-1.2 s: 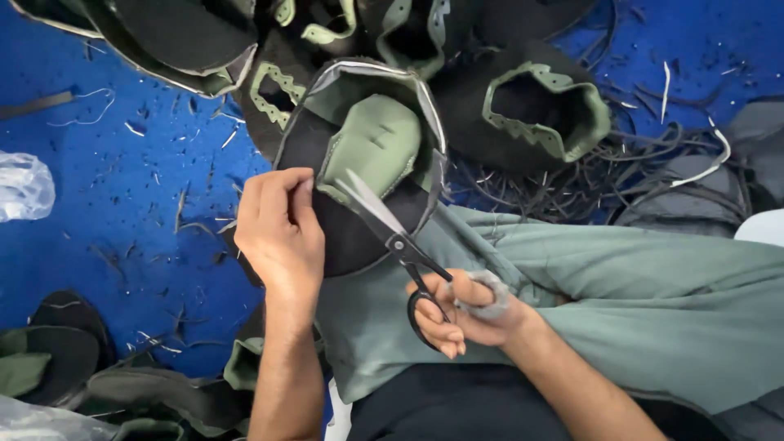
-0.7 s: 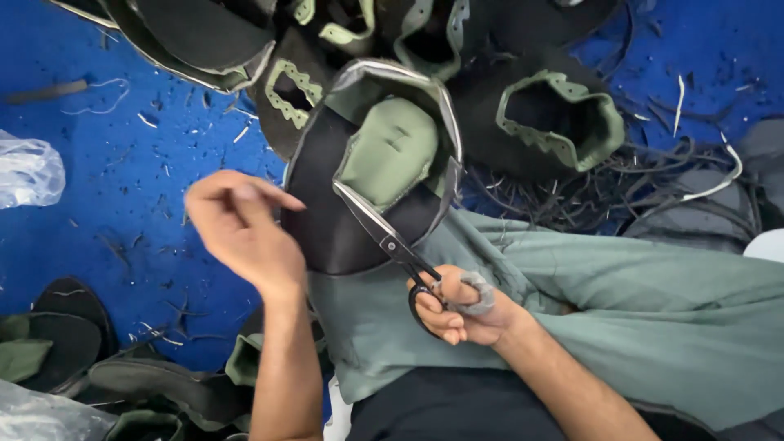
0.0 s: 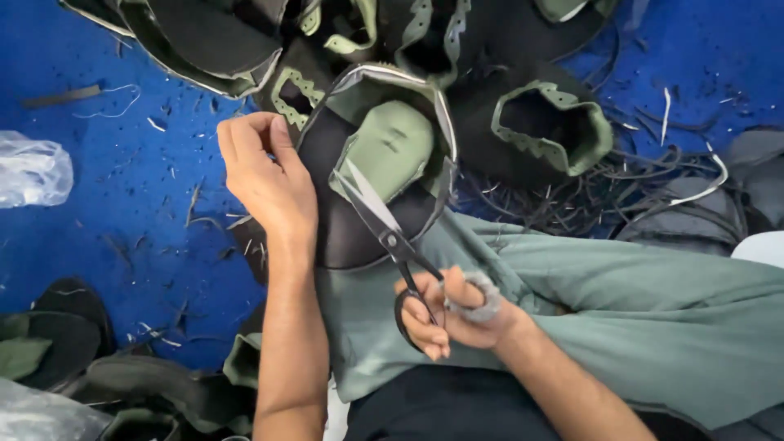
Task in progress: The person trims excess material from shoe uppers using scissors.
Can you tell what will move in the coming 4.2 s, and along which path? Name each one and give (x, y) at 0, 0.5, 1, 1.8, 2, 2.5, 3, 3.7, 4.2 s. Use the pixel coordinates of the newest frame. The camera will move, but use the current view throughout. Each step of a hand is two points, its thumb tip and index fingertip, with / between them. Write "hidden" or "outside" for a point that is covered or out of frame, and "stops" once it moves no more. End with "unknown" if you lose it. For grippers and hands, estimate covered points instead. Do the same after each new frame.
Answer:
black-handled scissors: (393, 241) (398, 206) (470, 144) (560, 129) (565, 116) (517, 170) (547, 162) (577, 163) (504, 181)
black shoe upper with green lining: (374, 165) (375, 163) (381, 161) (391, 139) (413, 149) (382, 133) (425, 152) (440, 161) (358, 209)
left hand: (279, 117)/(274, 123) (280, 122)/(265, 115) (301, 127)/(297, 126) (356, 152)/(337, 108) (362, 157)/(346, 112) (343, 149)/(319, 100) (378, 165)/(366, 123) (392, 174)/(390, 127) (381, 285)/(395, 250)
right hand: (459, 274)/(425, 314) (437, 264)/(411, 278) (443, 208)/(461, 197) (478, 185)/(539, 158) (508, 159)/(532, 158) (484, 211)/(526, 186) (530, 206)/(568, 190) (536, 195)/(582, 189) (463, 233)/(466, 221)

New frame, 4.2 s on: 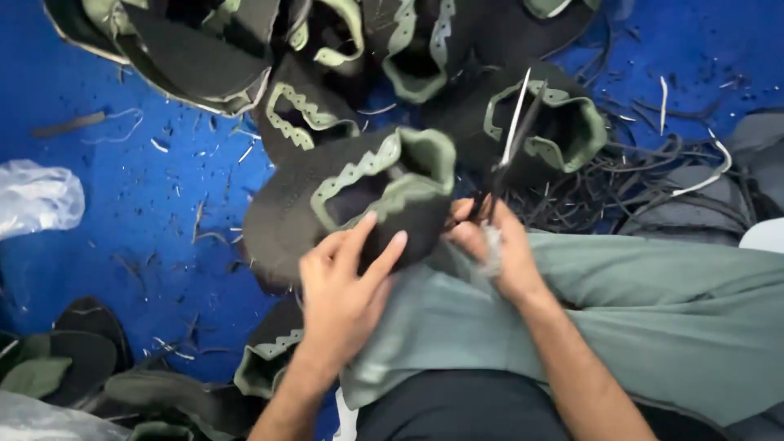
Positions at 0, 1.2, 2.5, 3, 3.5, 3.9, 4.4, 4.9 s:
black-handled scissors: (500, 174) (396, 269) (406, 259) (443, 193) (461, 184) (477, 163) (536, 154) (488, 167)
black shoe upper with green lining: (355, 206) (344, 197) (352, 201) (351, 198) (352, 198) (353, 197) (328, 191) (364, 177)
left hand: (381, 281)/(393, 244) (316, 232)/(304, 237) (284, 216)/(255, 199) (319, 199)/(255, 164) (321, 201)/(258, 167) (320, 201)/(263, 170) (268, 243)/(188, 225) (358, 297)/(354, 270)
right hand: (463, 227)/(465, 215) (464, 297)/(454, 320) (447, 316)/(437, 319) (449, 247)/(491, 234) (493, 223)/(518, 214) (481, 227)/(521, 215) (489, 217)/(511, 218) (423, 231)/(438, 202)

